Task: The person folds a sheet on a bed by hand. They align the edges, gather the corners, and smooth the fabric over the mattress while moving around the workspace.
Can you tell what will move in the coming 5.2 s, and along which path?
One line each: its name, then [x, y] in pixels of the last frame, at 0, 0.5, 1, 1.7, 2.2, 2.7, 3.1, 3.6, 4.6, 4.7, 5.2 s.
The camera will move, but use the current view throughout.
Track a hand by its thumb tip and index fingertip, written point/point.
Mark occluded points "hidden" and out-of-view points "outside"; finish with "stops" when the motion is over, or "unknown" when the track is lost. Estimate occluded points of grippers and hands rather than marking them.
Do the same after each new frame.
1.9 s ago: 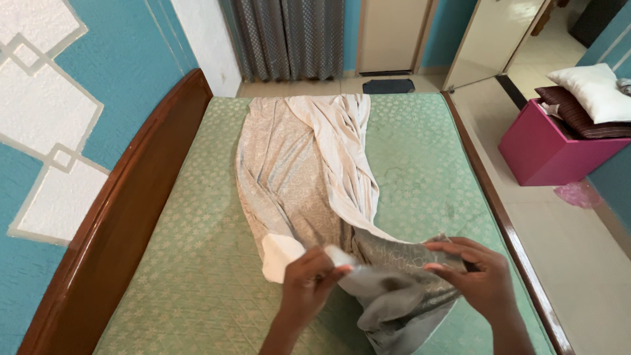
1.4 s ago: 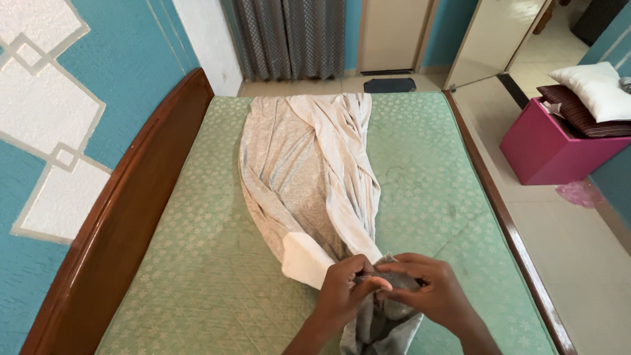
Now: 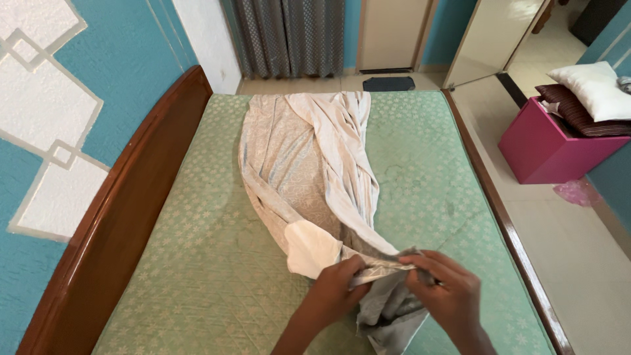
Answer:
beige patterned bed sheet: [319, 195] [326, 202] [324, 205] [323, 197] [319, 198] [322, 205] [325, 207] [320, 203] [322, 196] stops
left hand: [370, 285]/[364, 272] [323, 271]/[309, 265] [312, 267]/[323, 248] [374, 277]/[376, 262] [375, 276]/[369, 262] [336, 258]/[326, 242] [327, 259]/[315, 257] [354, 268]/[352, 260] [380, 282]/[375, 269] [370, 280]/[364, 267] [338, 268]/[329, 259]
right hand: [414, 271]/[408, 257] [473, 253]/[468, 240] [455, 264]/[449, 247] [383, 280]/[382, 254] [398, 273]/[391, 257] [439, 253]/[437, 238] [456, 246]/[454, 233] [421, 267]/[426, 251] [379, 280]/[383, 261] [388, 276]/[387, 261] [404, 266]/[406, 251]

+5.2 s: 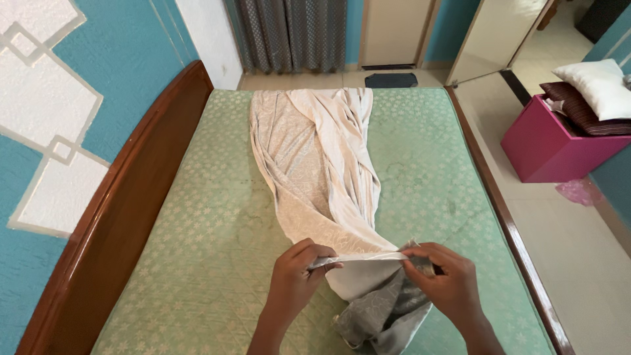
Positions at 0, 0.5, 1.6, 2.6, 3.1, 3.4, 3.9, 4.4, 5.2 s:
left hand: [340, 265]/[331, 256] [318, 256]/[324, 244] [375, 277]/[372, 267] [373, 276]/[361, 265] [365, 266]/[354, 263] [361, 263]/[354, 260] [364, 244]/[356, 246] [365, 237]/[356, 238] [359, 236]/[355, 237]
right hand: [405, 263]/[408, 249] [402, 275]/[400, 261] [385, 263]/[381, 251] [377, 275]/[372, 269] [363, 288]/[365, 261] [363, 275]/[366, 265] [382, 252]/[383, 242] [381, 254]/[375, 241] [360, 269]/[365, 253]

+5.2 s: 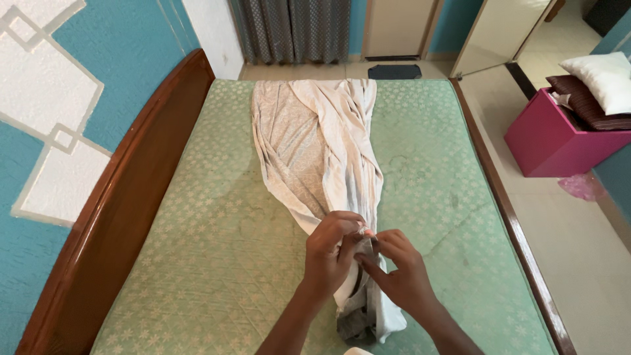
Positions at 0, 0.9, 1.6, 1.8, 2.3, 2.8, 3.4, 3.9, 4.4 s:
left hand: [360, 228]/[356, 229] [300, 211]/[289, 212] [271, 207]/[257, 211] [291, 212]/[278, 215] [348, 228]/[341, 228] [345, 228]/[341, 227] [313, 230]/[308, 228] [274, 221]/[257, 224] [379, 280]/[364, 231]
right hand: [361, 261]/[366, 245] [385, 275]/[389, 272] [410, 260]/[397, 248] [400, 263]/[383, 250] [365, 244]/[368, 232] [356, 262]/[359, 246] [379, 261]/[377, 246] [400, 249]/[394, 237] [396, 260]/[379, 243]

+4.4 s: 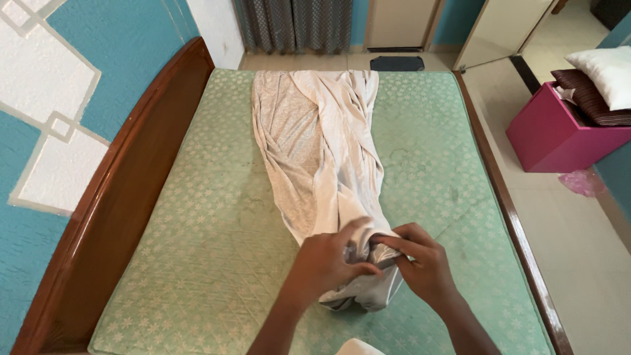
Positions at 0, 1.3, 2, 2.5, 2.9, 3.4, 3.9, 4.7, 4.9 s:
left hand: [380, 273]/[365, 225] [337, 234]/[343, 230] [318, 276]/[319, 234] [375, 267]/[372, 240] [369, 256]/[370, 244] [352, 252]/[349, 239] [325, 237]/[328, 224] [334, 236]/[336, 222] [339, 229]/[339, 215]
right hand: [396, 253]/[380, 237] [386, 249]/[390, 235] [405, 256]/[406, 244] [380, 260]/[384, 248] [383, 262]/[387, 249] [386, 260]/[389, 246] [385, 265]/[378, 248] [393, 242]/[392, 234] [395, 242]/[393, 241]

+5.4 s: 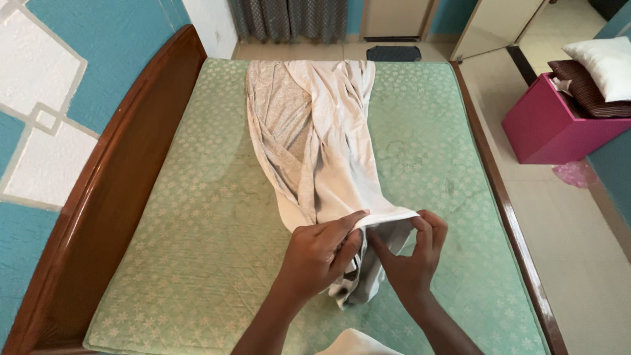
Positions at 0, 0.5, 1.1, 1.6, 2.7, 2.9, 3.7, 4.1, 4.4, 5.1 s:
left hand: [359, 234]/[365, 214] [356, 228]/[360, 206] [363, 238]/[367, 219] [375, 244]/[379, 226] [378, 245]/[380, 229] [375, 244]/[378, 228] [343, 219]/[336, 221] [340, 225]/[347, 205] [347, 220]/[351, 199] [370, 241]/[371, 224]
right hand: [377, 236]/[413, 220] [385, 236]/[386, 223] [409, 215]/[398, 210] [386, 223]/[398, 208] [384, 218]/[398, 218] [386, 218]/[398, 222] [446, 221]/[445, 219] [410, 239]/[421, 221] [419, 239]/[416, 223] [431, 217]/[442, 225]

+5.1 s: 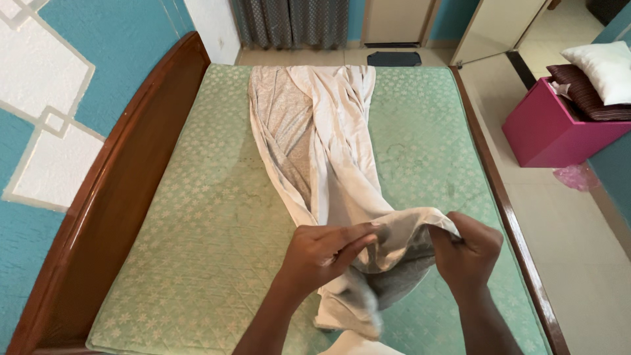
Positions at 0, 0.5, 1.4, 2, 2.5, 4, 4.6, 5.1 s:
beige patterned bed sheet: [327, 181] [337, 199] [321, 177] [308, 180] [305, 178] [344, 202] [339, 192] [357, 193]
left hand: [371, 241]/[372, 225] [324, 170]/[330, 171] [439, 163]/[409, 166] [402, 145]/[386, 152] [392, 138]/[380, 149] [381, 132]/[365, 148] [339, 122]/[337, 130] [374, 137]/[354, 152]
right hand: [431, 218]/[442, 226] [442, 209]/[431, 202] [365, 227]/[384, 206] [366, 206]/[363, 195] [354, 206]/[360, 186] [375, 213]/[372, 199] [386, 232]/[376, 216] [345, 240]/[348, 218]

